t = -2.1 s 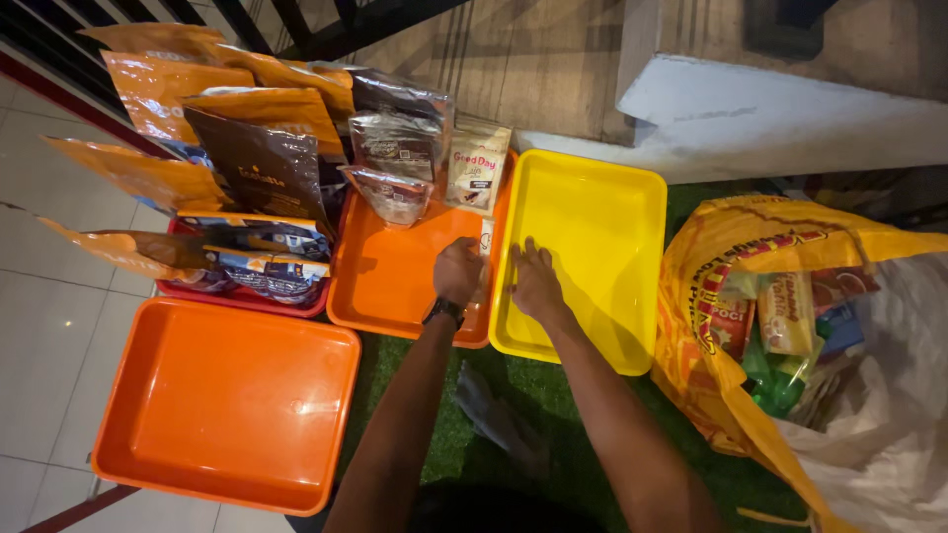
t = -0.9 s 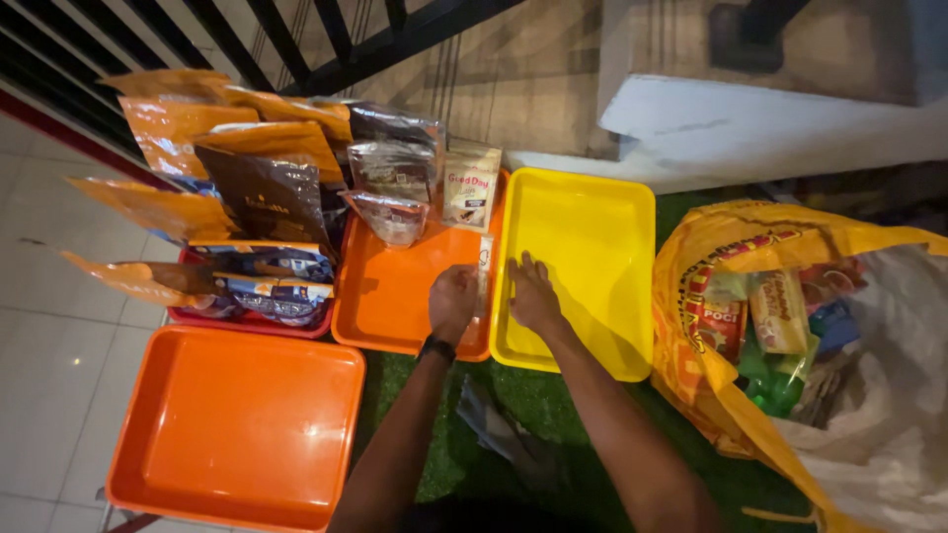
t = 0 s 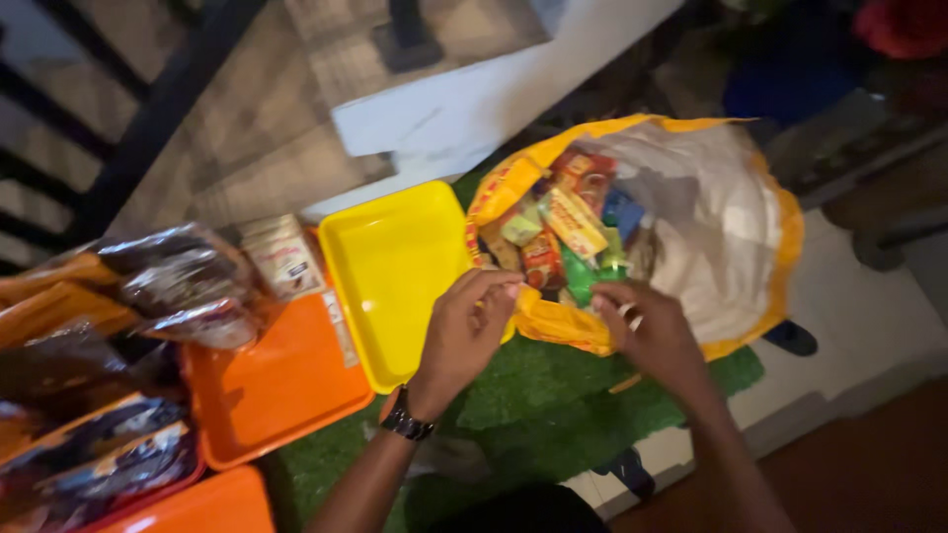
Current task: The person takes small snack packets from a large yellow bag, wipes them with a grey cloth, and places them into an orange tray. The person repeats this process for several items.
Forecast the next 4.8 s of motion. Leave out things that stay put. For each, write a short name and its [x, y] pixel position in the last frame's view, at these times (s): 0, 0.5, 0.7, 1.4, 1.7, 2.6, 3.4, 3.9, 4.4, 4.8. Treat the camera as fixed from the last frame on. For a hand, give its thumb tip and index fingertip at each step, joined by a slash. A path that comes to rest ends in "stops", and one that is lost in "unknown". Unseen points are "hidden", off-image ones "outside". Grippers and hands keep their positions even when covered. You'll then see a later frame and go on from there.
beige and white stick sachet: hidden hidden hidden hidden hidden [617, 234] [452, 400] [425, 427] [437, 408] [442, 413]
left hand: [511, 293]/[518, 283] [637, 279]/[639, 278] [610, 288]/[605, 289] [599, 311]/[607, 297] [597, 306]/[603, 294] [599, 283]/[594, 253] [443, 426]/[434, 391] [424, 452]/[421, 415] [389, 416]/[378, 395] [391, 453]/[375, 462]
right hand: [598, 304]/[595, 289] [636, 267]/[634, 265] [624, 309]/[626, 294] [624, 279]/[621, 273] [614, 280]/[610, 264] [634, 259]/[644, 239] [468, 414]/[454, 385] [447, 440]/[438, 410] [460, 422]/[456, 397] [465, 426]/[465, 408]

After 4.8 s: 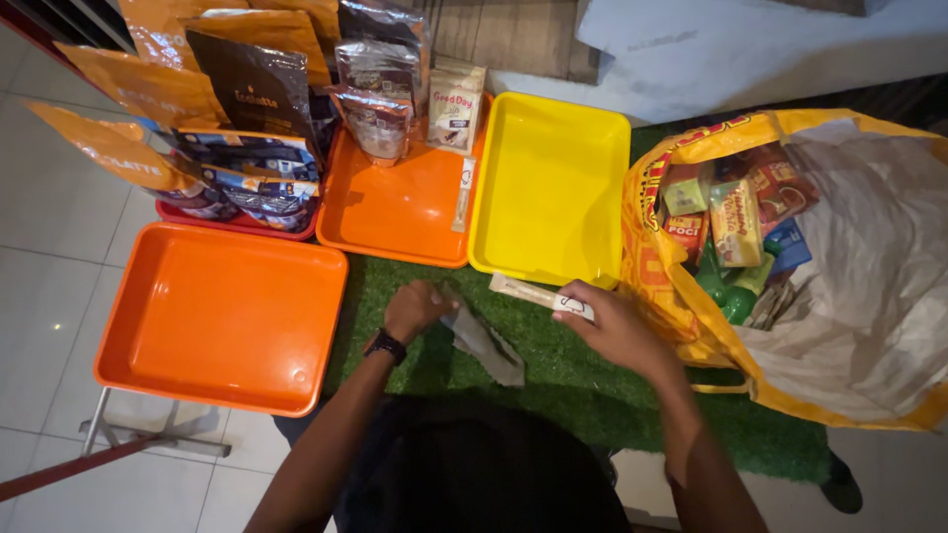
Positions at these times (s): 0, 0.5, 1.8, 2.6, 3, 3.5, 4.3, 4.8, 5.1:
beige and white stick sachet: [541, 296] [527, 301] [544, 223] [550, 231] [538, 226] [542, 255] [560, 268] [595, 262] [598, 258]
grey cloth: [481, 341] [484, 337] [541, 272] [549, 251] [533, 244] [525, 230] [536, 230] [507, 241] [550, 310]
left hand: [455, 307]/[436, 307] [462, 304]/[449, 306] [552, 259]/[557, 243] [542, 240]/[541, 239] [532, 221]/[524, 219] [520, 213]/[514, 220] [530, 230]/[524, 220] [510, 245]/[504, 243] [566, 289]/[516, 281]
right hand: [556, 318]/[561, 306] [544, 322]/[550, 311] [555, 269]/[562, 233] [551, 283]/[565, 235] [547, 271]/[559, 228] [546, 279]/[561, 236] [552, 280]/[558, 246] [604, 279]/[594, 251] [595, 273]/[588, 250]

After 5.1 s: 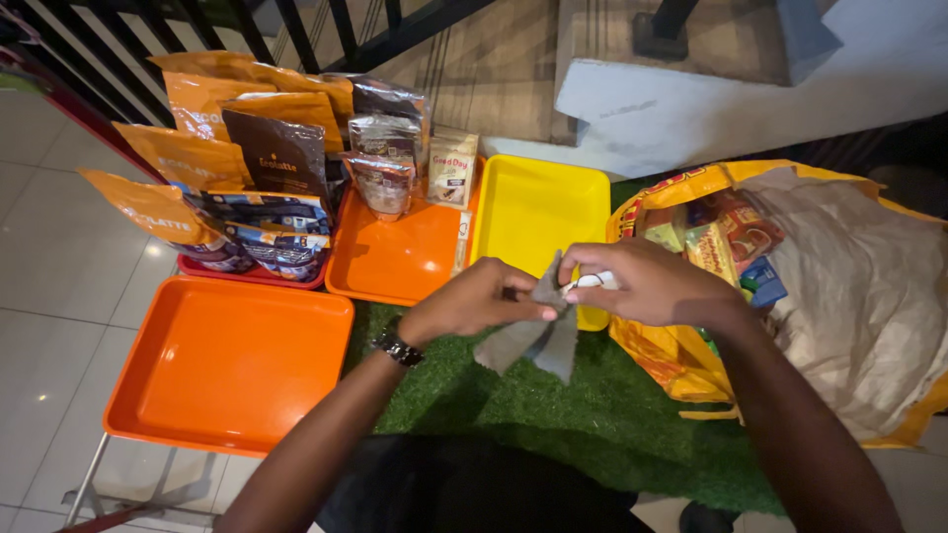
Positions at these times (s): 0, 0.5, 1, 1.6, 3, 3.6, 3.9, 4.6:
beige and white stick sachet: [575, 287] [563, 300] [547, 309] [558, 309] [540, 323] [567, 313] [595, 285] [543, 272]
grey cloth: [536, 332] [523, 330] [512, 342] [507, 339] [502, 360] [478, 351] [454, 300] [514, 344]
left hand: [549, 316]/[506, 313] [549, 323]/[523, 321] [544, 334]/[519, 323] [541, 339]/[518, 325] [544, 349]/[530, 326] [519, 328]/[496, 326] [468, 291]/[456, 286] [514, 306]/[519, 303]
right hand: [573, 299]/[566, 281] [571, 308]/[572, 301] [550, 319]/[554, 316] [561, 317]/[564, 308] [549, 333]/[549, 328] [583, 315]/[579, 311] [619, 294]/[613, 291] [563, 297]/[556, 294]

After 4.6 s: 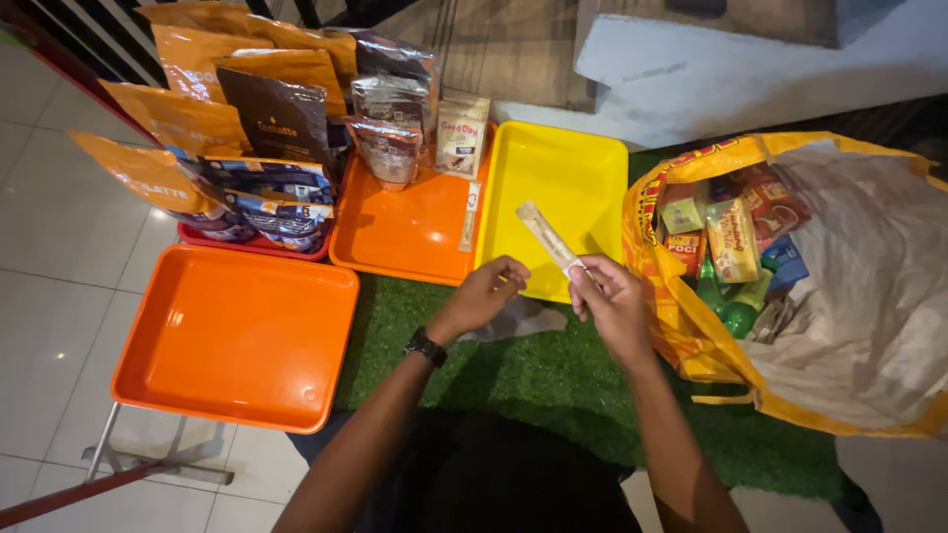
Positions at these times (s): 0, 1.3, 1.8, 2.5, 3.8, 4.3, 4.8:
beige and white stick sachet: [552, 244] [564, 269] [536, 240] [473, 258] [459, 293] [458, 273] [417, 257]
grey cloth: [518, 318] [529, 322] [546, 280] [482, 269] [470, 303] [472, 307] [444, 287]
left hand: [520, 279]/[524, 275] [516, 301]/[498, 316] [539, 277]/[522, 245] [472, 266]/[477, 255] [454, 300]/[462, 298] [460, 299]/[465, 283] [426, 275]/[433, 269]
right hand: [573, 272]/[565, 268] [582, 300]/[574, 295] [539, 300]/[545, 274] [504, 313]/[504, 299] [487, 348]/[482, 344] [485, 335]/[487, 335] [445, 314]/[446, 305]

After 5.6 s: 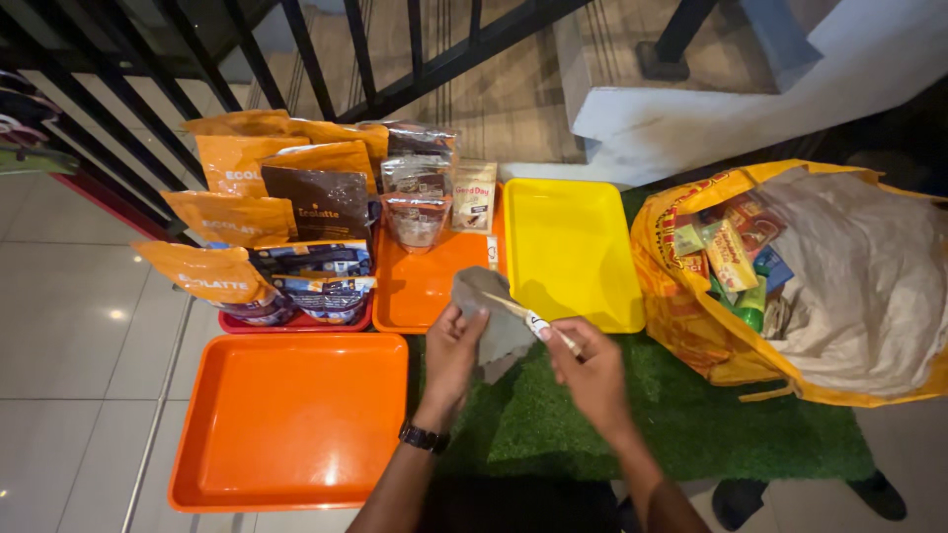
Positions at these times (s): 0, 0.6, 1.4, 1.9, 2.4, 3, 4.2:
beige and white stick sachet: [523, 315] [511, 341] [504, 319] [506, 337] [528, 316] [514, 317] [509, 338]
grey cloth: [490, 312] [466, 342] [442, 318] [474, 318] [500, 359] [494, 339] [483, 310]
left hand: [480, 311]/[481, 299] [448, 326]/[462, 336] [438, 331]/[435, 308] [467, 346]/[471, 322] [494, 343]/[501, 343] [485, 340]/[495, 323] [473, 303]/[483, 306]
right hand: [544, 339]/[541, 335] [547, 335]/[540, 329] [557, 306]/[548, 301] [537, 320]/[528, 315] [530, 324]/[526, 311] [522, 335]/[512, 331] [505, 354]/[506, 333]

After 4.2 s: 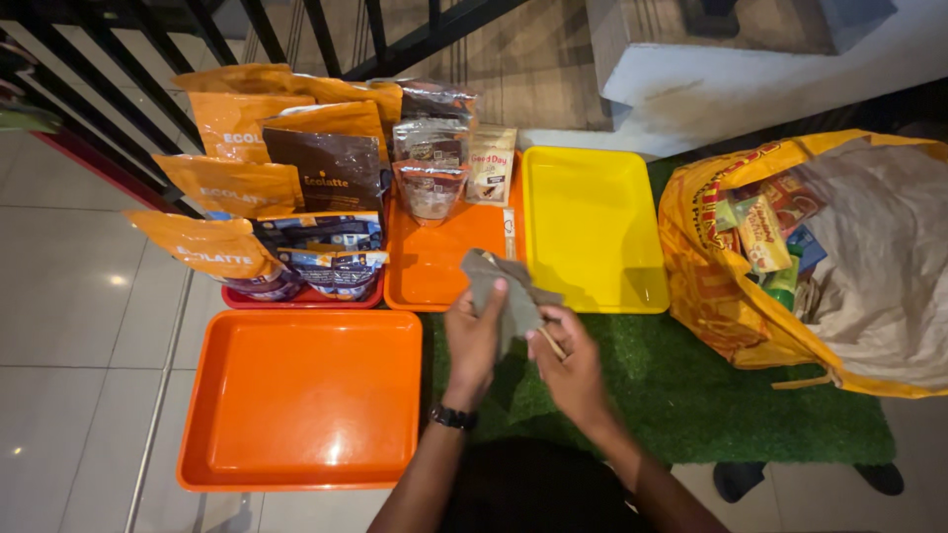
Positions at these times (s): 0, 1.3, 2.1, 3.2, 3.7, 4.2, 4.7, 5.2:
beige and white stick sachet: [535, 323] [522, 324] [505, 289] [509, 329] [511, 328] [509, 316] [507, 289] [525, 312]
grey cloth: [508, 293] [490, 291] [510, 304] [466, 292] [469, 289] [489, 297] [514, 316] [510, 306]
left hand: [499, 286]/[508, 288] [482, 277]/[492, 281] [506, 293]/[514, 296] [461, 275]/[469, 280] [464, 274]/[470, 282] [483, 284]/[493, 294] [503, 292]/[511, 299] [505, 287]/[495, 282]

